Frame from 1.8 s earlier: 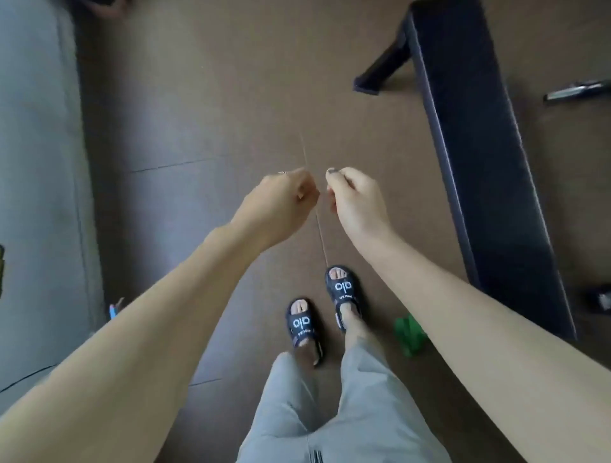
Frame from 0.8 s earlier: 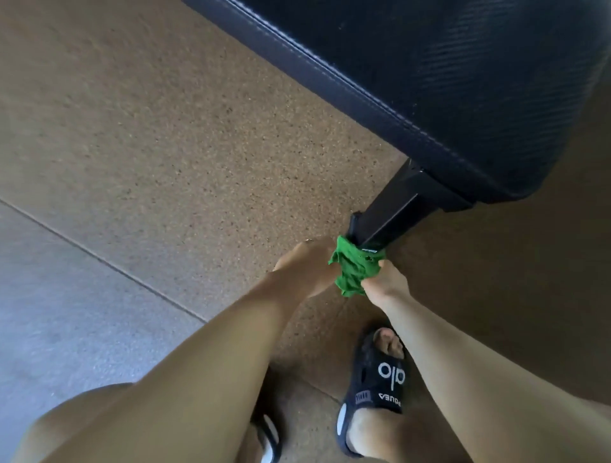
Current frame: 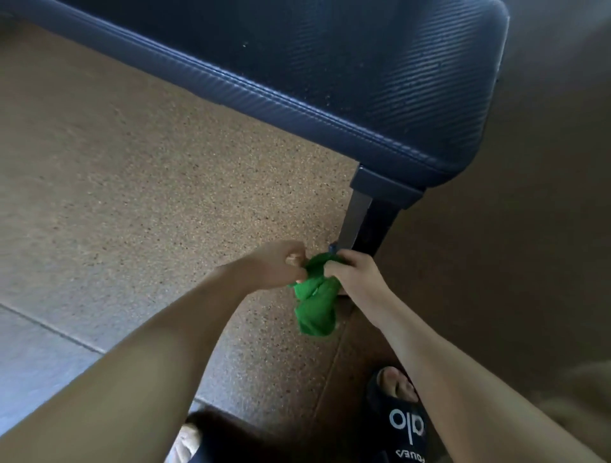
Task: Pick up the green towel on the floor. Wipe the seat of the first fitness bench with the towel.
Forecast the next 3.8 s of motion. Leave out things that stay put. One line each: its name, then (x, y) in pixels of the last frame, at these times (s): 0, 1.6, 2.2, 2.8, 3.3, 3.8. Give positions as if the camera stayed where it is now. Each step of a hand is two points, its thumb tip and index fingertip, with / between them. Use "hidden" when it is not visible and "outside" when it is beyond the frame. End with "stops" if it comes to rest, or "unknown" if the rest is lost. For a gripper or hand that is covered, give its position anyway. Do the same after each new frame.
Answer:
green towel: (317, 294) (254, 187) (288, 135) (461, 33) (396, 60) outside
left hand: (302, 273)/(302, 269) (255, 151)/(257, 180) (279, 167)/(242, 135) outside outside outside/(203, 12)
right hand: (321, 269)/(325, 276) (282, 150)/(253, 157) (278, 112)/(263, 111) outside/(450, 31) (331, 77)/(352, 22) (279, 25)/outside

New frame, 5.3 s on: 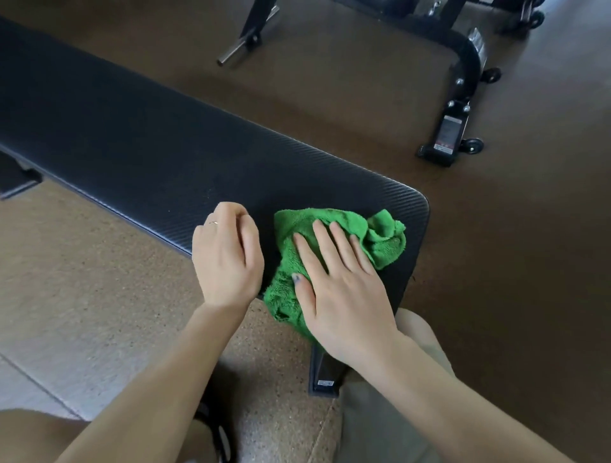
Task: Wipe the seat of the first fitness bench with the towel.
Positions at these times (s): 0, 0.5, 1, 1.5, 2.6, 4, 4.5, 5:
green towel: (327, 263) (347, 248) (376, 220) (381, 218) (346, 195) (175, 185) (179, 192) (253, 231)
left hand: (237, 218)/(243, 223) (273, 214)/(282, 198) (279, 216)/(286, 205) (279, 217)/(285, 206) (263, 207)/(274, 191) (89, 227)/(116, 211) (81, 229)/(120, 213) (109, 197)/(96, 199)
right hand: (300, 273)/(304, 236) (322, 251)/(329, 217) (358, 220)/(370, 194) (371, 216)/(384, 191) (317, 190)/(331, 163) (135, 202)/(136, 170) (153, 234)/(140, 193) (228, 266)/(228, 230)

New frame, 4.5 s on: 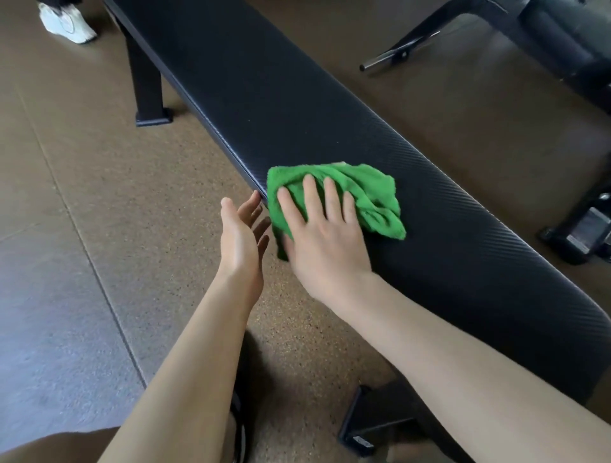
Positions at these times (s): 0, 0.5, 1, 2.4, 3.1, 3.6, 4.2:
green towel: (329, 202) (401, 281) (373, 210) (401, 193) (422, 212) (392, 174) (343, 213)
left hand: (229, 202)/(260, 196) (269, 184)/(248, 176) (271, 197)/(252, 182) (272, 190)/(251, 183) (273, 191)/(258, 185) (276, 189)/(261, 185) (212, 142)/(204, 145)
right hand: (288, 234)/(292, 188) (364, 308)/(367, 264) (347, 214)/(354, 184) (380, 193)/(384, 169) (410, 210)/(414, 185) (369, 163)/(374, 140) (305, 205)/(322, 178)

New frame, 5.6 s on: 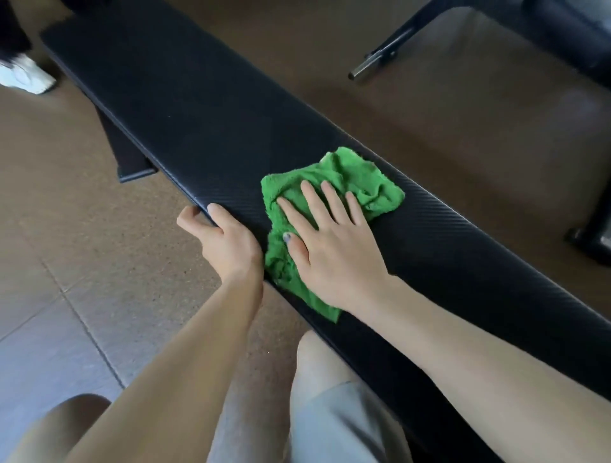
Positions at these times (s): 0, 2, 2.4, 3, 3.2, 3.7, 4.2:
green towel: (323, 215) (384, 207) (352, 171) (400, 207) (293, 159) (262, 190) (259, 208)
right hand: (293, 233)/(289, 201) (366, 209)/(380, 184) (331, 152)/(355, 136) (371, 187)/(399, 163) (249, 170)/(264, 135) (224, 208)/(224, 173) (238, 249)/(224, 209)

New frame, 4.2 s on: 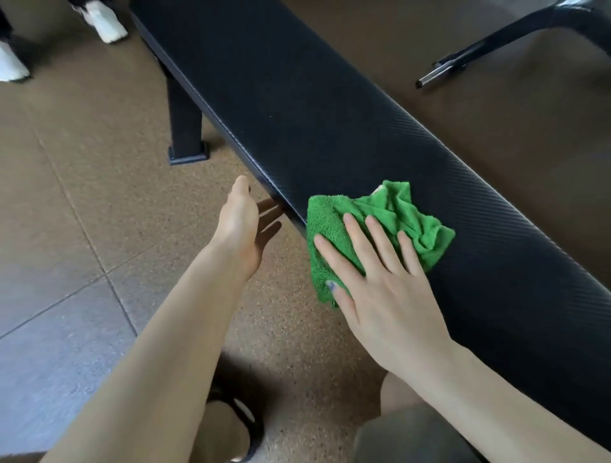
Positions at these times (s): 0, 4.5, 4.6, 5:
green towel: (372, 239) (340, 129) (322, 108) (276, 67)
right hand: (341, 279)/(331, 232) (315, 123)/(336, 110) (288, 99)/(306, 86) (248, 74)/(256, 56)

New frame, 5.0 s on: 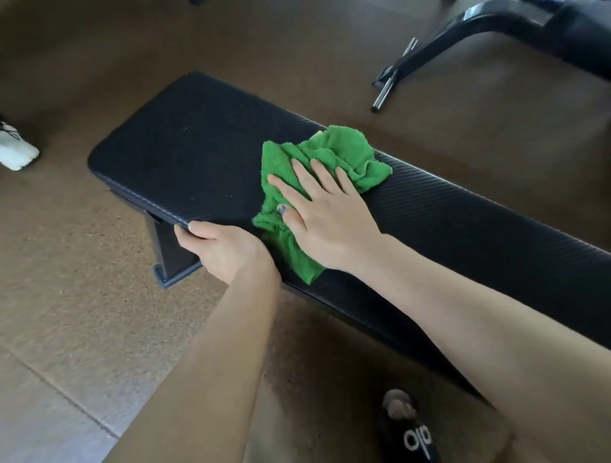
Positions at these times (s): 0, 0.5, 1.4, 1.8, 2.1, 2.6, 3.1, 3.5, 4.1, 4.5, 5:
green towel: (313, 186) (237, 154) (199, 126) (174, 164) (136, 145) (149, 157) (195, 102) (250, 164) (221, 106) (321, 156) (249, 128)
left hand: (191, 228)/(175, 222) (191, 225)/(182, 221) (161, 203)/(171, 205) (100, 205)/(139, 207) (46, 189)/(85, 182) (58, 179)/(105, 166) (86, 166)/(93, 166) (86, 161)/(99, 166) (84, 157)/(111, 164) (86, 156)/(110, 165) (94, 151)/(78, 162)
right hand: (288, 207)/(279, 178) (210, 166)/(196, 143) (174, 138)/(166, 118) (143, 201)/(123, 169) (105, 178)/(93, 162) (116, 176)/(108, 157) (177, 87)/(178, 76) (228, 175)/(227, 153) (218, 83)/(220, 74) (321, 130)/(327, 116) (244, 126)/(245, 106)

